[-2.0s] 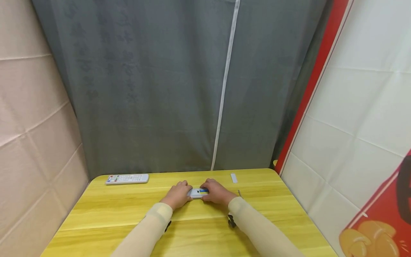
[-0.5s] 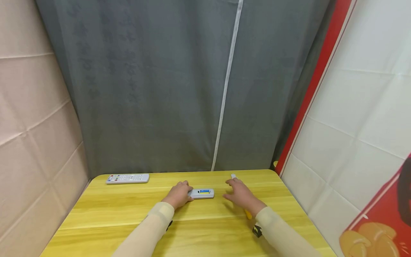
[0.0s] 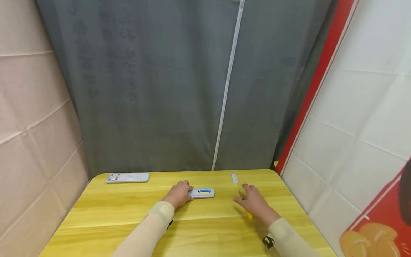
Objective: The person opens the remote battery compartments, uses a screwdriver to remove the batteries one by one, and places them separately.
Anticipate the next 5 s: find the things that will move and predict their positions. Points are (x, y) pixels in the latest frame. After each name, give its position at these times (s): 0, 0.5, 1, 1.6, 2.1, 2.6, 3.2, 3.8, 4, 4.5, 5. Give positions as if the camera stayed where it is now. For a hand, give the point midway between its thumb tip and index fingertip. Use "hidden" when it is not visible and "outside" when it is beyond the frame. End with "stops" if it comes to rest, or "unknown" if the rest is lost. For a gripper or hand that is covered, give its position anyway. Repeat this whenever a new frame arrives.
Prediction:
yellow-handled screwdriver: (246, 207) (246, 207) (243, 204) (243, 202) (242, 200) (242, 199) (243, 199) (243, 197) (243, 197) (232, 194) (221, 189)
right hand: (239, 194) (243, 198) (242, 203) (243, 205) (243, 205) (244, 204) (244, 204) (241, 200) (240, 200) (231, 199) (220, 195)

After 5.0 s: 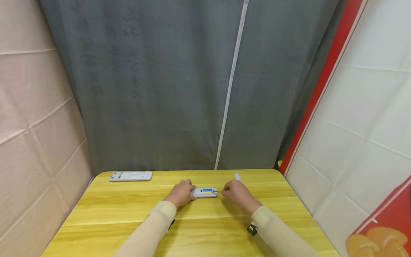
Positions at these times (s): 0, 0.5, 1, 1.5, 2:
yellow-handled screwdriver: (224, 192) (218, 189) (214, 186) stops
right hand: (222, 195) (220, 193) (215, 187) stops

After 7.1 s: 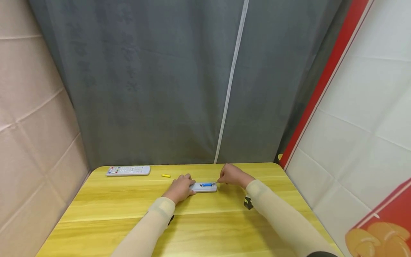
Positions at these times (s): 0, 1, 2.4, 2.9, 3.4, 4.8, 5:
yellow-handled screwdriver: (219, 181) (218, 162) (234, 173) (239, 176) (242, 179) (244, 193) (244, 195)
blue battery: (207, 184) (207, 164) (205, 167) stops
right hand: (220, 184) (215, 167) (232, 176) (239, 179) (240, 181) (242, 190) (242, 192)

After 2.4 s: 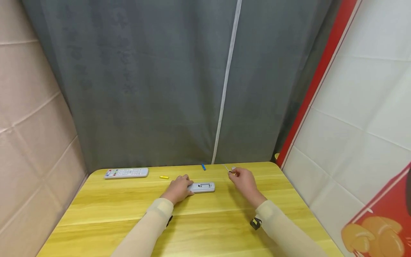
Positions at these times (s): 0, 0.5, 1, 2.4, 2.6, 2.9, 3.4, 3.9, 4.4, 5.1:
yellow-handled screwdriver: (232, 172) (237, 176) (240, 178) (242, 192) (242, 194) (242, 195) (243, 196) (243, 197) (243, 197) (246, 207)
right hand: (229, 176) (236, 179) (238, 180) (240, 189) (240, 192) (241, 193) (242, 194) (242, 193) (242, 193) (229, 186)

